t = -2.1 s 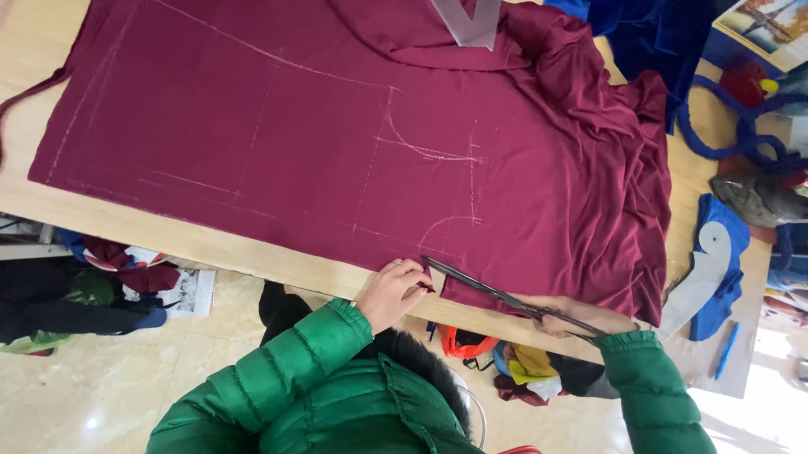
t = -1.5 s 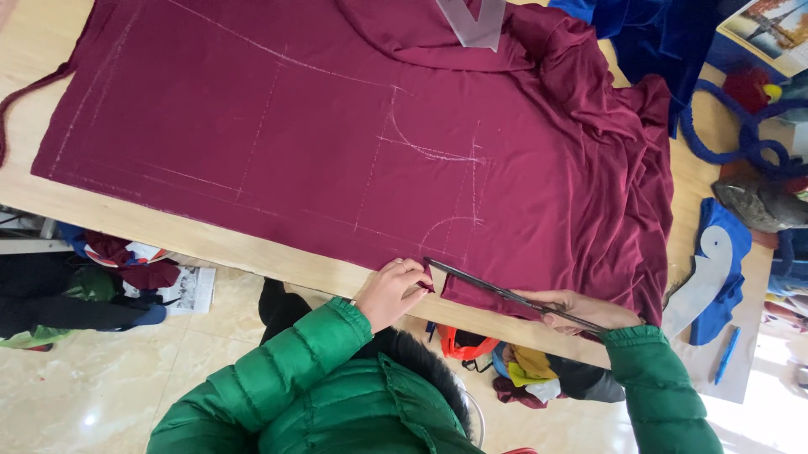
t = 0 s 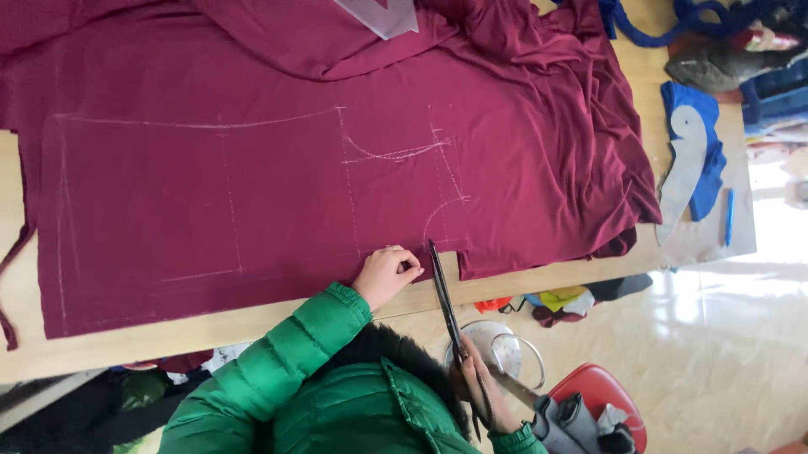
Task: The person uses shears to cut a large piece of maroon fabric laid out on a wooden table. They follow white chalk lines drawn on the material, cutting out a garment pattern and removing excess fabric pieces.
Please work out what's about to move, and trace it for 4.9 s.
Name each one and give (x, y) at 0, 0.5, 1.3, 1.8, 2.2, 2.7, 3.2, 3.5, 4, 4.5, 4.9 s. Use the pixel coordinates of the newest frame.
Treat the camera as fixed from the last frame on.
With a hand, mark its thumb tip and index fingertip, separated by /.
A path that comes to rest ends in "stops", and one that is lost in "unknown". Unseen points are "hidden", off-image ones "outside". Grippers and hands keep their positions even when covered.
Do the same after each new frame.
large dark tailor's shears: (456, 338) (444, 339) (431, 326) (420, 325) (413, 319) (403, 302) (393, 288) (391, 283) (386, 264) (381, 255) (378, 247)
left hand: (421, 271)/(418, 272) (418, 269)/(414, 271) (410, 266)/(409, 265) (402, 248)/(400, 249) (398, 240)/(398, 242) (391, 231)/(396, 230) (391, 220)/(396, 220) (390, 213)/(395, 215) (385, 203)/(390, 203) (381, 185)/(390, 187) (378, 179)/(387, 180)
right hand: (466, 359)/(455, 331) (447, 356)/(439, 330) (431, 345)/(426, 322) (420, 334)/(403, 324) (414, 324)/(394, 327) (400, 310)/(379, 313) (389, 296)/(366, 294) (383, 288)/(364, 289) (380, 266)/(357, 278) (378, 253)/(356, 256) (381, 242)/(355, 242)

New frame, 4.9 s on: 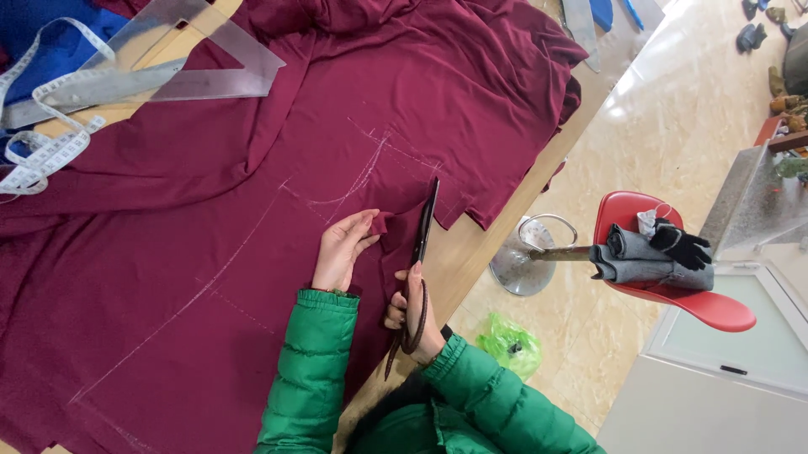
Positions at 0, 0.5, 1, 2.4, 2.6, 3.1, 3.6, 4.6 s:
large dark tailor's shears: (417, 267) (412, 258) (412, 252) (416, 251) (437, 257) (495, 239) (523, 192) (512, 174)
left hand: (372, 218)/(376, 210) (366, 217)/(370, 207) (364, 216)/(368, 205) (370, 217)/(374, 207) (374, 219)/(378, 209) (454, 247)/(451, 228) (444, 194)/(436, 184) (440, 199)/(434, 188)
right hand: (417, 263)/(394, 277) (416, 251)/(390, 263) (416, 245)/(389, 255) (426, 243)/(395, 255) (450, 253)/(415, 261) (515, 230)/(481, 245) (542, 189)/(537, 215) (520, 176)/(505, 192)

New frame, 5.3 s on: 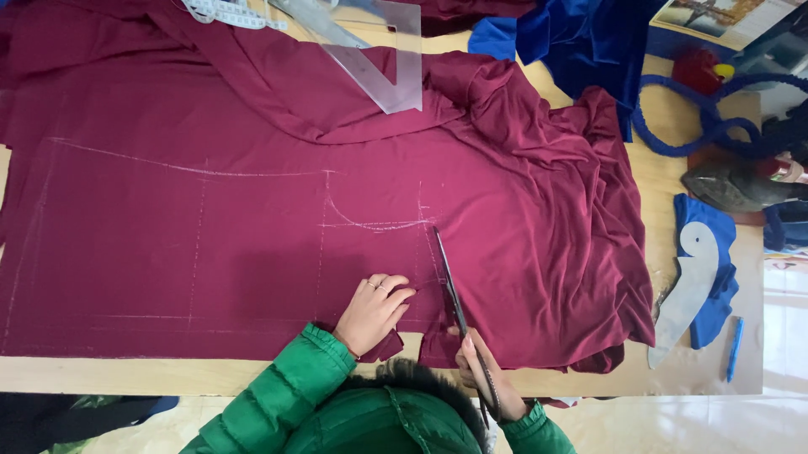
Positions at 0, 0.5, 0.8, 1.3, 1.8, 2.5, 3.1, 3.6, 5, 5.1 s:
large dark tailor's shears: (463, 328) (463, 325) (461, 314) (461, 311) (461, 313) (521, 241) (486, 194) (482, 199) (466, 228) (461, 231)
left hand: (406, 305)/(412, 292) (405, 305)/(411, 293) (405, 306)/(411, 293) (405, 304)/(410, 293) (405, 306)/(411, 293) (458, 297)/(443, 244) stops
right hand: (463, 339)/(446, 336) (465, 335)/(452, 341) (460, 323)/(445, 325) (460, 321)/(450, 329) (458, 316)/(451, 331) (536, 257)/(511, 233) (509, 209)/(476, 194) (504, 216)/(474, 202) (466, 237)/(467, 241) (463, 241)/(465, 243)

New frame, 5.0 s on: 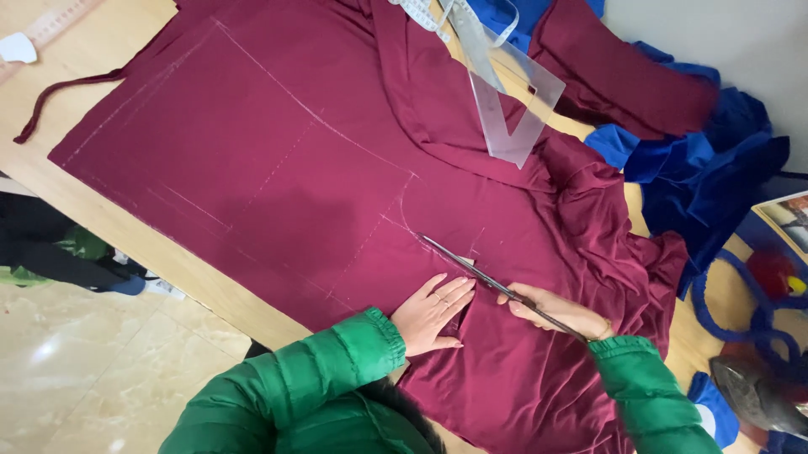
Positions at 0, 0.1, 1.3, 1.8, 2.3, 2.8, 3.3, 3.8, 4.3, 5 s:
large dark tailor's shears: (505, 291) (499, 291) (457, 303) (435, 298) (410, 289) (390, 263) (380, 252) (377, 238) (382, 242) (476, 228)
left hand: (461, 346)/(473, 293) (461, 346)/(473, 293) (414, 367)/(434, 312) (358, 367)/(389, 316) (321, 366)/(356, 321) (295, 354)/(336, 316) (287, 350)/(331, 312) (286, 349)/(330, 312) (290, 346)/(331, 310) (397, 263)/(405, 207)
right hand: (504, 299)/(498, 303) (498, 301)/(494, 304) (449, 312)/(453, 326) (429, 302)/(429, 321) (400, 289)/(396, 306) (386, 262)/(367, 284) (381, 247)/(356, 274) (375, 232)/(354, 262) (379, 241)/(365, 256) (483, 238)/(471, 227)

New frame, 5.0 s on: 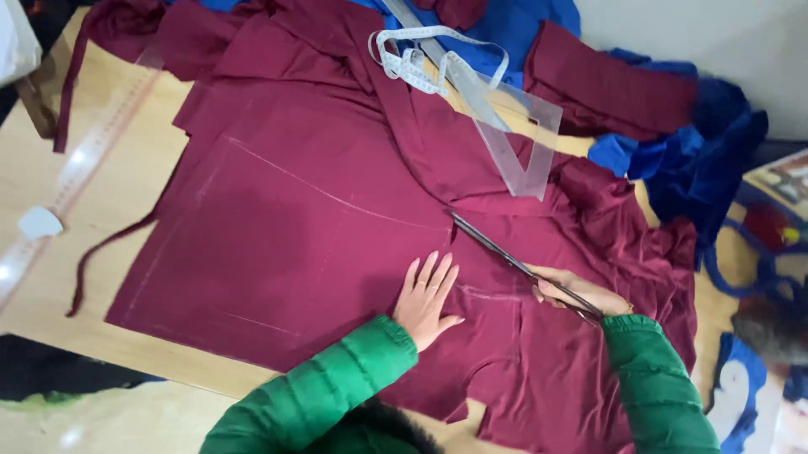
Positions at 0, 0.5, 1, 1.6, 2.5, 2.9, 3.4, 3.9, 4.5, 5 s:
large dark tailor's shears: (526, 271) (505, 226) (500, 227) (472, 222) (439, 215) (410, 214) (381, 219) (365, 213) (334, 193) (302, 175)
left hand: (461, 320)/(456, 267) (457, 317)/(456, 267) (457, 317)/(455, 267) (458, 320)/(454, 267) (455, 317)/(451, 264) (452, 325)/(443, 269) (405, 344)/(398, 287) (293, 339)/(266, 289) (214, 340)/(186, 296) (208, 333)/(181, 293)
right hand: (538, 283)/(518, 268) (523, 244)/(497, 222) (512, 243)/(492, 224) (483, 238)/(464, 229) (444, 226)/(442, 234) (419, 226)/(408, 227) (387, 231)/(379, 240) (365, 222)/(369, 235) (332, 201)/(342, 215) (300, 184)/(304, 197)

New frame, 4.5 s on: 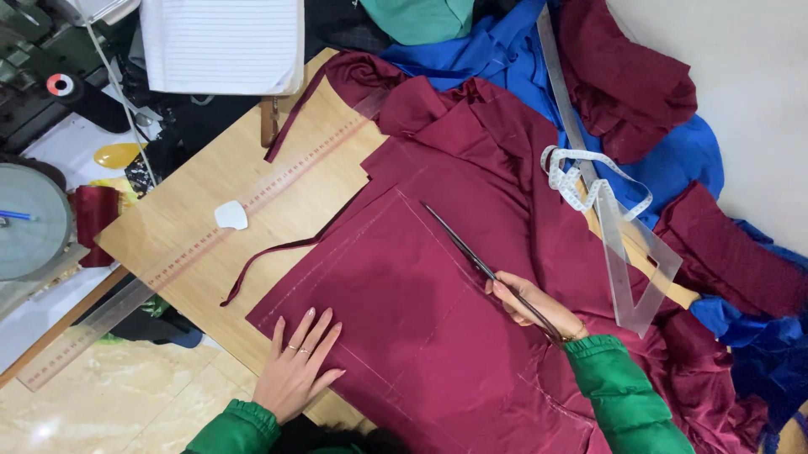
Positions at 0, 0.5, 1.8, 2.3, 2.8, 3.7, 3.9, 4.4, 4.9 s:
large dark tailor's shears: (492, 276) (475, 253) (441, 212) (418, 255) (376, 404) outside outside outside outside
chalk-marked maroon garment piece: (425, 347) (425, 347) (425, 347) (425, 347) (425, 347) (425, 347) (425, 347) (425, 347) (407, 332)
left hand: (345, 372)/(341, 326) (344, 365)/(338, 321) (343, 366)/(338, 323) (289, 286)/(277, 254) (238, 301)/(231, 302) (160, 288)/(156, 284) (214, 292)/(212, 299) (297, 387)/(317, 359) (293, 353)/(305, 314)
right hand: (491, 285)/(489, 297) (474, 262)/(465, 271) (443, 219)/(437, 236) (420, 277)/(421, 274) (385, 440)/(374, 429) outside outside outside outside

